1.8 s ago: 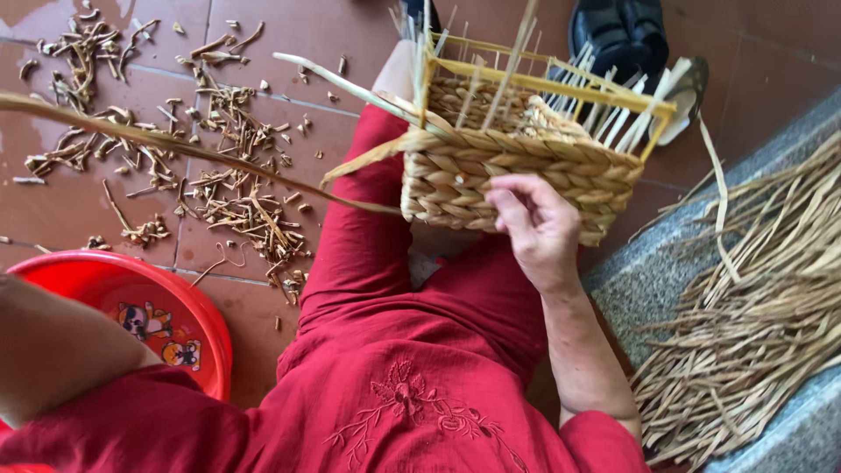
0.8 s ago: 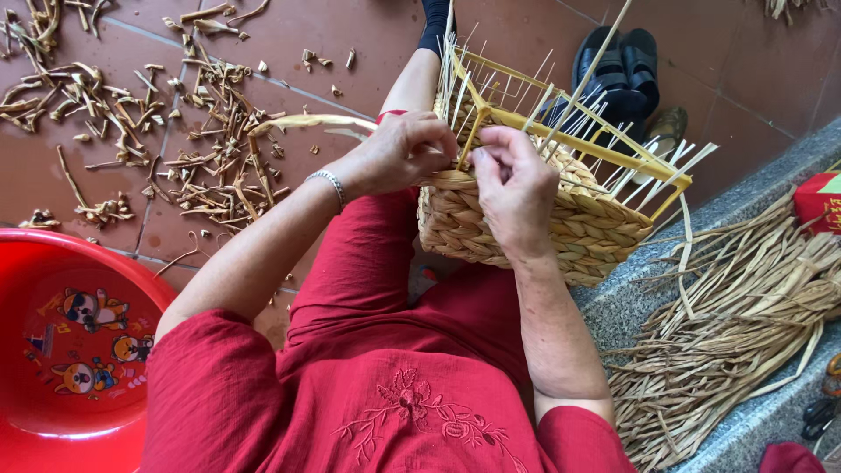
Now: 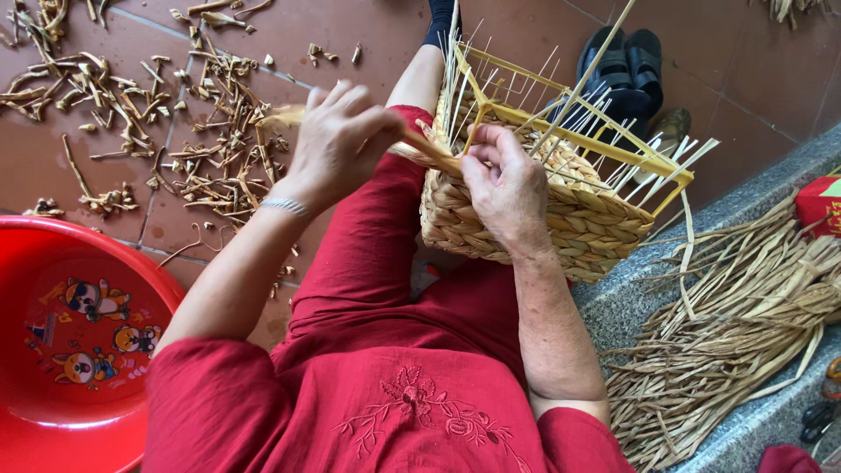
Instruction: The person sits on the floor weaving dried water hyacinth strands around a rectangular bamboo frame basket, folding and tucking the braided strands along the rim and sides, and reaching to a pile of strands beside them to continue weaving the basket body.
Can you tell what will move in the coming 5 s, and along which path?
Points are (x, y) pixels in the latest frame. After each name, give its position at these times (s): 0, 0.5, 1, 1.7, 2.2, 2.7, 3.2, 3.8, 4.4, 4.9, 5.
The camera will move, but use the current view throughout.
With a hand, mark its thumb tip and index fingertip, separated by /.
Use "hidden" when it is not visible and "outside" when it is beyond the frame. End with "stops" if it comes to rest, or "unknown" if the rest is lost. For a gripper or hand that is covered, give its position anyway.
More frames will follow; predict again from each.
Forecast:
woven rectangular basket: (545, 181) (556, 174) (508, 125) (454, 169) (444, 160) (450, 161) stops
dried water hyacinth strand: (414, 142) (352, 123) (441, 196) (418, 278) (433, 303) (458, 317) (456, 319) (463, 305) (455, 301) (423, 229) (439, 187)
left hand: (399, 135)/(392, 131) (319, 154)/(322, 143) (317, 93)/(323, 81) (339, 126)/(328, 104) (466, 240)/(486, 231) (516, 215)/(519, 193) (531, 195)/(533, 195) (499, 211)/(511, 179) (455, 245)/(497, 215) (492, 196)/(508, 182) (505, 182)/(514, 159)
right hand: (465, 158)/(475, 133) (478, 129)/(489, 119) (701, 181)/(709, 152) (567, 221)/(585, 200) (544, 216)/(547, 211) (553, 208)/(559, 202) (551, 207)/(557, 202) (543, 212)/(546, 209) (544, 198)/(564, 193) (544, 217)/(545, 199) (540, 216)/(543, 198)

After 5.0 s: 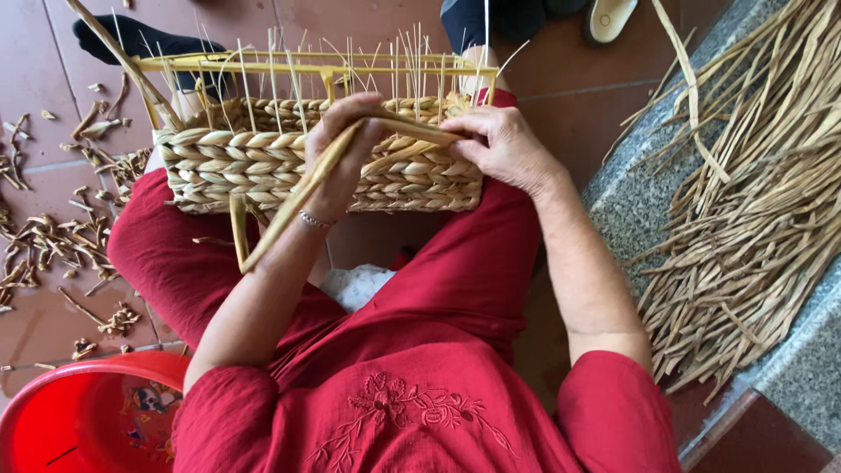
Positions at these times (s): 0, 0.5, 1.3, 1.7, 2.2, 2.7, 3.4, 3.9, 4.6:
dried water hyacinth strand: (315, 177) (311, 104) (388, 136) (362, 141) (322, 152) (292, 162) (297, 175) (381, 255) (385, 236)
left hand: (382, 132)/(378, 101) (434, 113)/(438, 107) (372, 147)/(382, 128) (322, 149)/(304, 150) (408, 199)/(401, 182) (376, 185)/(391, 158) (426, 92)/(423, 91) (422, 173)/(422, 151) (334, 156)/(323, 142)
right hand: (453, 145)/(445, 123) (460, 136)/(453, 111) (443, 126)/(458, 132) (442, 114)/(452, 107) (445, 133)/(431, 123) (436, 128)/(440, 118) (447, 128)/(444, 117) (429, 128)/(430, 119) (421, 113)/(440, 105)

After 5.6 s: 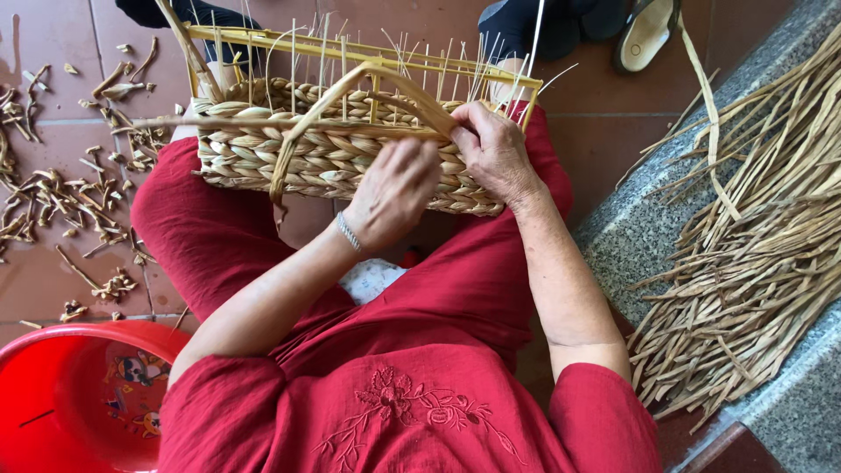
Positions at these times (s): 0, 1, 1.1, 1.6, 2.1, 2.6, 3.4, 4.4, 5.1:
dried water hyacinth strand: (335, 92) (350, 74) (356, 110) (381, 115) (328, 142) (262, 135) (238, 134) (392, 182) (354, 151)
left hand: (423, 184)/(438, 159) (438, 93)/(433, 93) (423, 92)/(422, 100) (369, 136)/(365, 96) (282, 149)/(270, 147) (336, 199)/(336, 171) (425, 111)/(414, 108) (361, 144)/(363, 139) (319, 163)/(320, 159)
right hand: (455, 129)/(455, 119) (456, 122)/(459, 111) (454, 120)/(456, 111) (441, 127)/(441, 126) (439, 114)/(450, 122) (432, 109)/(426, 108) (443, 122)/(437, 112) (425, 112)/(430, 118) (414, 142)/(405, 121)

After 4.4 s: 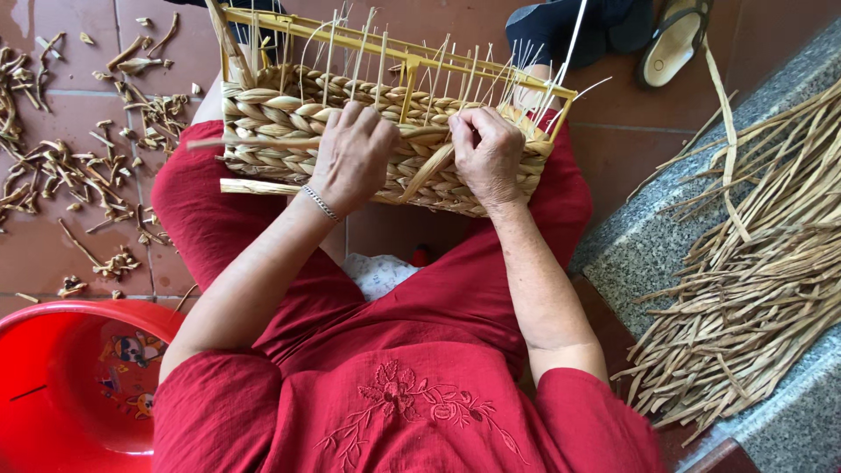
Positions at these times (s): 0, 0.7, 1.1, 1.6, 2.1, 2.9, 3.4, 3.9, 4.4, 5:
dried water hyacinth strand: (414, 181) (384, 149) (320, 93) (359, 120) (352, 115) (271, 115) (224, 113) (240, 163) (257, 177) (356, 166)
left hand: (386, 141)/(388, 136) (345, 158)/(347, 153) (421, 142)/(429, 118) (405, 102)/(422, 109) (343, 134)/(334, 88) (348, 189)/(344, 165) (384, 119)/(397, 93) (410, 100)/(416, 90) (399, 81)/(407, 60) (387, 92)/(377, 95)
right hand: (453, 114)/(458, 121) (441, 143)/(434, 122) (452, 121)/(452, 113) (446, 110)/(447, 101) (434, 116)/(436, 116) (429, 113)/(418, 101) (426, 107)/(425, 99) (424, 91)/(422, 86) (427, 118)/(429, 98) (561, 172)/(559, 166)

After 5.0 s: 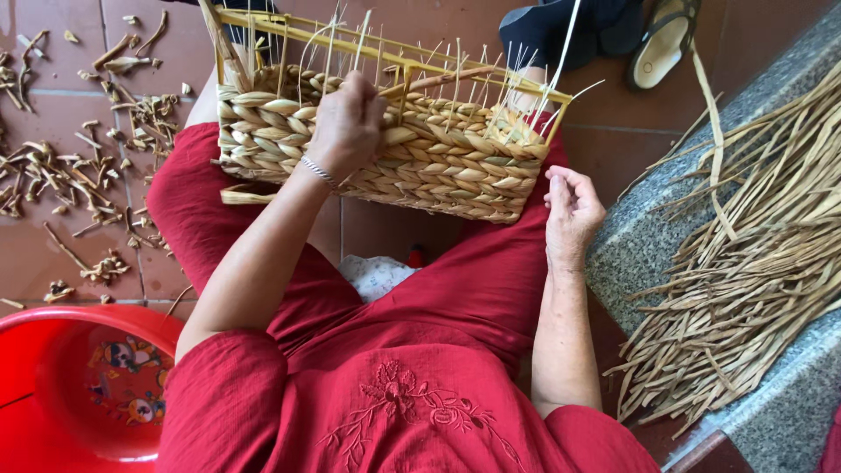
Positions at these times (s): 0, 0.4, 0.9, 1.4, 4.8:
woven rectangular basket: (384, 125) (382, 125) (386, 124) (404, 113) (337, 129)
left hand: (383, 95)/(373, 98) (354, 113)/(341, 102) (297, 79)/(300, 84) (284, 83)/(278, 76) (192, 160)/(187, 149)
right hand: (555, 174)/(553, 168) (545, 163)/(555, 149) (541, 156)/(549, 158) (523, 152)/(535, 149) (512, 417)/(515, 414)

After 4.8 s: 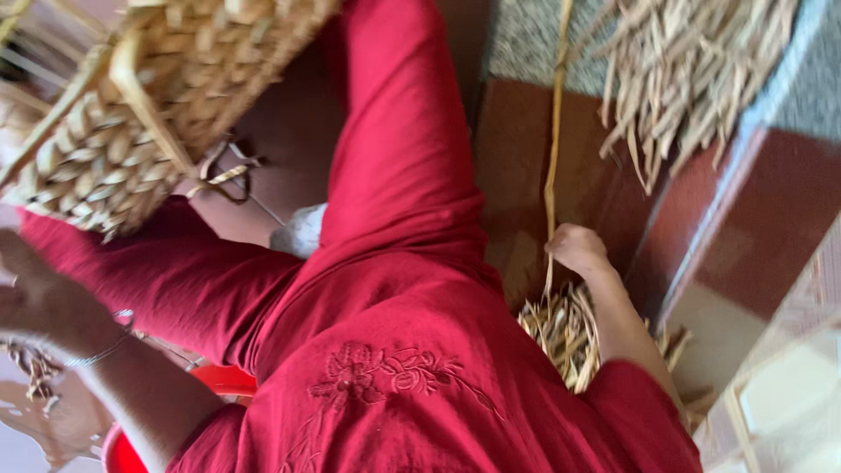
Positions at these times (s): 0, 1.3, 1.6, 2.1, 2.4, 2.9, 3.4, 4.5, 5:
woven rectangular basket: (151, 99) outside outside outside outside outside outside outside outside
dried water hyacinth strand: (553, 151) hidden (32, 155) (59, 144) (74, 127) (108, 101) (49, 162) (44, 181) (96, 152)
right hand: (551, 234)/(553, 230) (207, 6)/outside outside outside outside outside outside outside outside

